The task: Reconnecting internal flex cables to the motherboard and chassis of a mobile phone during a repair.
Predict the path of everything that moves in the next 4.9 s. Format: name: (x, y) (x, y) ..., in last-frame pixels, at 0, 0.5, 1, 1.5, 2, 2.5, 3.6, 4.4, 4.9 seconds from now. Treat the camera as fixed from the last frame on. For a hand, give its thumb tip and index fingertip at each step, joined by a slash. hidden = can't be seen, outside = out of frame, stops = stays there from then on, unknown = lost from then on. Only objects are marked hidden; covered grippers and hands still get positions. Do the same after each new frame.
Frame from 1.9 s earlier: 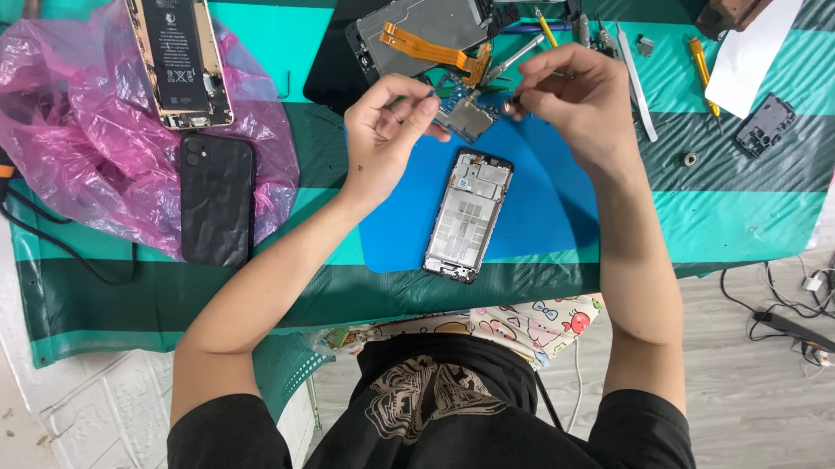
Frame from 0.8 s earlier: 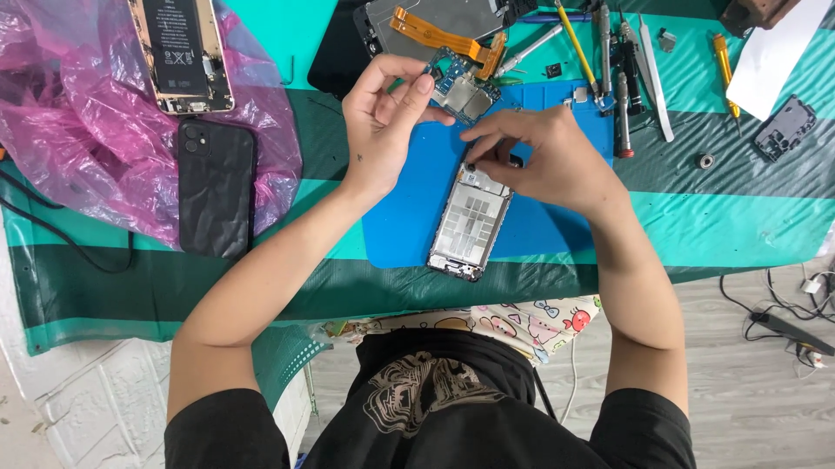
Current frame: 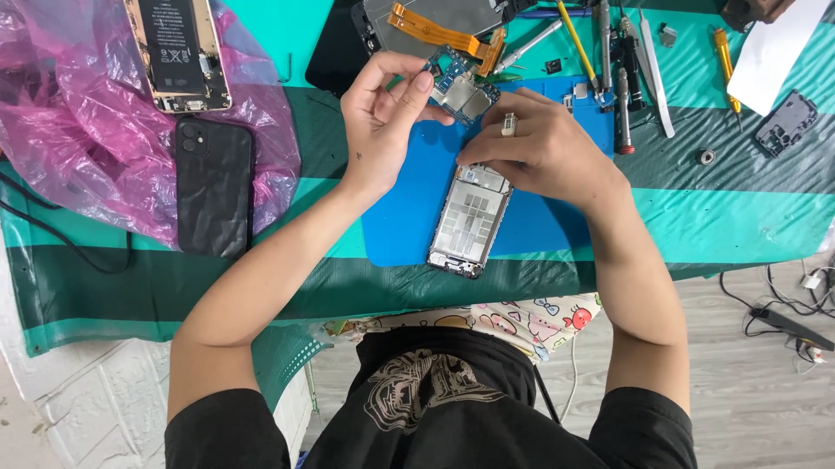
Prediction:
blue phone motherboard: (461, 86) (461, 87) (461, 87) (461, 84) (458, 77) (457, 77) (493, 88) stops
small black camera module with silver back: hidden hidden hidden hidden (516, 129) (525, 120) (572, 56) (473, 104) (467, 108)
left hand: (430, 86)/(429, 72) (430, 86)/(429, 73) (430, 85)/(429, 74) (429, 84)/(428, 74) (420, 83)/(422, 71) (428, 95)/(417, 94) (454, 106)/(458, 75) (465, 129)/(468, 93) (455, 114)/(468, 92)
right hand: (483, 141)/(463, 158) (475, 161)/(461, 165) (475, 160)/(461, 162) (477, 158)/(453, 164) (520, 128)/(487, 113) (527, 125)/(521, 108) (573, 61)/(606, 37) (476, 125)/(481, 122) (473, 127)/(474, 129)

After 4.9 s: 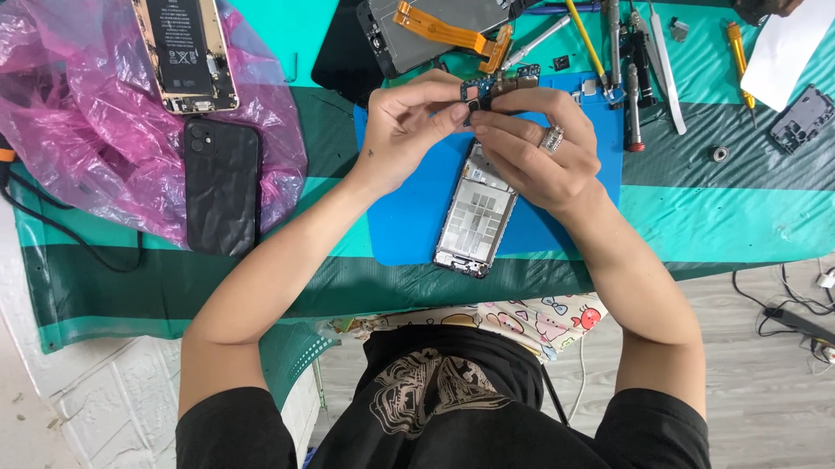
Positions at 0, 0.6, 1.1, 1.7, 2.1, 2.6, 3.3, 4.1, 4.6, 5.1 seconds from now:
left hand: (461, 114)/(475, 91) (457, 104)/(455, 75) (468, 111)/(466, 80) (467, 115)/(466, 84) (474, 122)/(471, 88) (471, 114)/(475, 81) (473, 117)/(472, 81) (474, 118)/(475, 106) (471, 118)/(470, 111) (471, 115)/(470, 97)
right hand: (479, 126)/(481, 128) (499, 125)/(496, 129) (481, 122)/(502, 77) (482, 123)/(505, 89) (481, 119)/(506, 91) (480, 119)/(506, 84) (482, 120)/(507, 84) (486, 115)/(510, 87) (479, 117)/(506, 90) (483, 109)/(510, 82)

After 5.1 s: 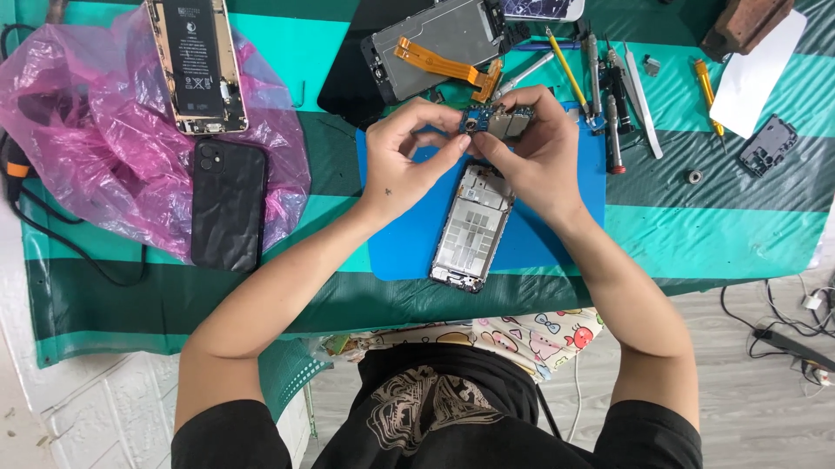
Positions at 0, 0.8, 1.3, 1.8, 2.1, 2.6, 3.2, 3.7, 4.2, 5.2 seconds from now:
blue phone motherboard: (497, 122) (489, 115) (488, 121) (482, 127) (483, 125) (483, 124) (481, 120) (481, 119) (475, 117) (450, 118)
small black camera module with silver back: (471, 125) (462, 117) (463, 123) (456, 124) (459, 116) (458, 114) (457, 115) (457, 113) (451, 115) (435, 99)
left hand: (465, 138)/(464, 121) (459, 130)/(456, 107) (457, 128)/(459, 121) (460, 133)/(460, 133) (448, 123)/(461, 120) (452, 128)/(459, 118) (452, 125)/(455, 119) (453, 126)/(457, 121) (458, 130)/(458, 92) (433, 109)/(435, 81)
right hand: (476, 133)/(500, 109) (505, 119)/(504, 103) (502, 122)/(505, 108) (496, 130)/(500, 117) (498, 127)/(503, 111) (498, 127)/(501, 107) (496, 125)/(502, 105) (495, 123)/(500, 103) (494, 131)/(496, 107) (607, 125)/(579, 113)

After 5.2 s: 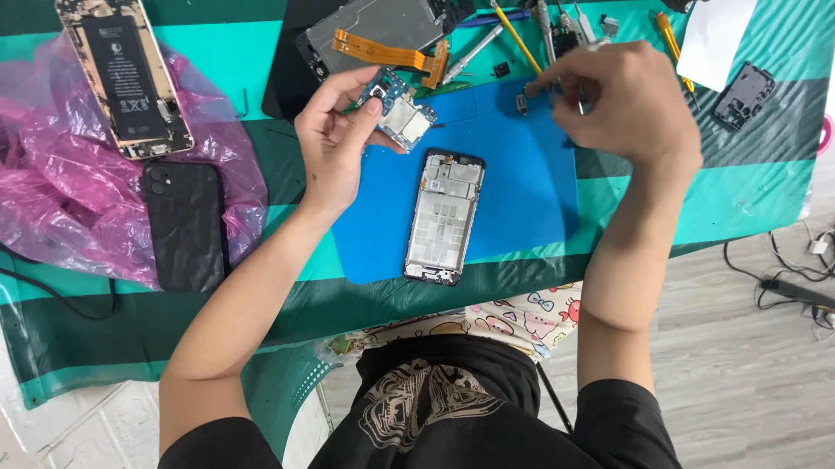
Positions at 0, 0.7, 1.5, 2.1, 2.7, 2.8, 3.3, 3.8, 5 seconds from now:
blue phone motherboard: (397, 112) (399, 109) (400, 109) (414, 119) (425, 131) (424, 132) (425, 136) (426, 134) (412, 129)
small black camera module with silver back: (377, 94) (379, 91) (379, 92) (397, 106) (409, 119) (410, 119) (417, 120) (423, 118) hidden
tiny black camera module with flex connector: hidden hidden (569, 100) (549, 100) (458, 104) (460, 107) (472, 94) stops
left hand: (376, 105)/(376, 75) (377, 105)/(376, 73) (378, 104)/(378, 73) (403, 124)/(400, 88) (417, 142)/(414, 99) (416, 140)/(415, 100) (415, 139)/(416, 104) (415, 139)/(412, 104) (424, 171)/(427, 171)
right hand: (567, 98)/(537, 88) (580, 61)/(577, 62) (569, 107)/(568, 90) (553, 104)/(558, 97) (448, 115)/(453, 96) (449, 120)/(458, 102) (463, 108)/(468, 87) (466, 103)/(467, 88) (468, 105)/(485, 97)

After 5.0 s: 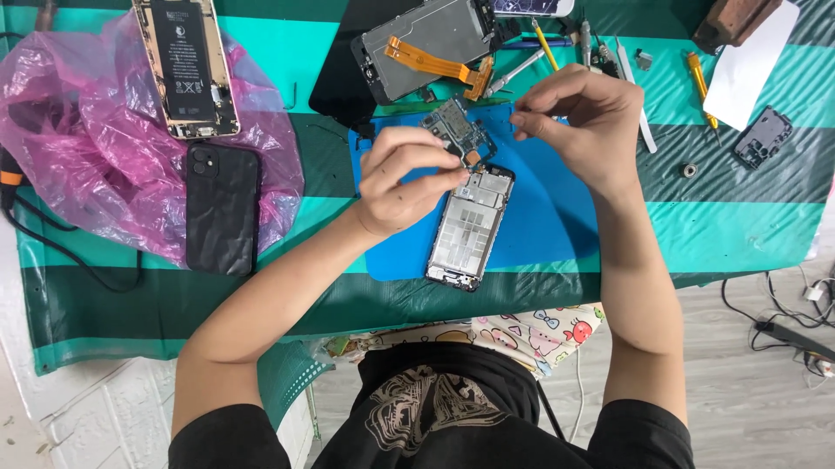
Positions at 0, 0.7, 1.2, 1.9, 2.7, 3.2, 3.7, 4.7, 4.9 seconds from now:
blue phone motherboard: (459, 133) (454, 129) (452, 117) (446, 130) (442, 137) (441, 138) (439, 140) stops
tiny black camera module with flex connector: (517, 111) (493, 134) (487, 124) (469, 122) (462, 126) (463, 129) (462, 131) (463, 137) (462, 141)
left hand: (465, 173)/(469, 174) (466, 164)/(467, 173) (473, 167)/(468, 157) (463, 139)/(456, 103) (459, 135)/(460, 111) (457, 134)/(459, 113) (454, 135)/(458, 114) (455, 142)/(458, 127) (451, 145)/(456, 130)
right hand: (512, 116)/(530, 110) (489, 143)/(501, 131) (490, 125)/(496, 134) (477, 127)/(475, 141) (471, 132)/(467, 141) (473, 136)/(467, 144) (472, 134)/(465, 146) (464, 144)/(470, 138) (465, 148)/(470, 142)

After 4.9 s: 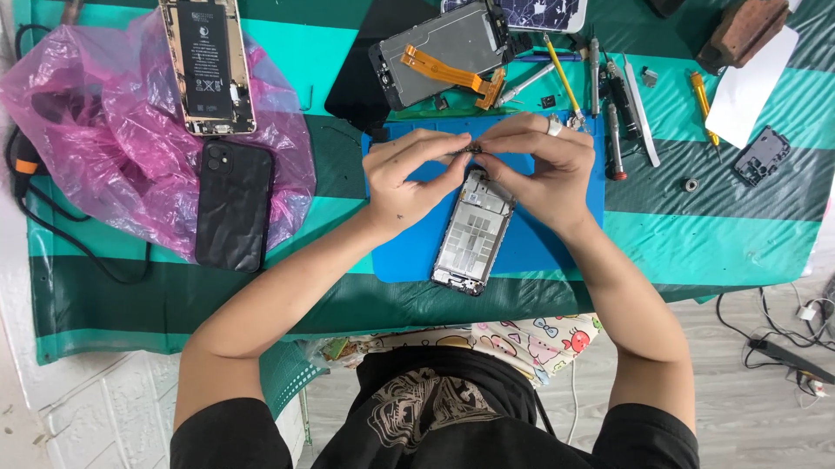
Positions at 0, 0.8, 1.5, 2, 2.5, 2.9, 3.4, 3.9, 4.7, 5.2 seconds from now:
blue phone motherboard: (453, 151) (463, 159) (464, 157) (469, 162) (463, 162) (457, 159) (448, 156) (444, 134) (451, 129) (499, 135)
tiny black camera module with flex connector: (474, 147) (479, 157) (483, 154) (489, 161) (485, 162) (479, 160) hidden hidden hidden hidden
left hand: (463, 150)/(470, 136) (466, 159)/(475, 152) (471, 155)/(484, 150) (475, 158)/(485, 160) (474, 159)/(485, 159) (471, 155)/(479, 158) (470, 154)/(470, 147) (457, 137)/(461, 109) (456, 152)/(474, 94) (466, 152)/(467, 86)
right hand: (476, 153)/(482, 148) (473, 162)/(479, 154) (482, 157)/(486, 141) (483, 158)/(492, 129) (478, 164)/(489, 129) (478, 163)/(490, 120) (505, 137)/(516, 90) (507, 114)/(508, 91) (470, 150)/(479, 94) (505, 163)/(521, 108)

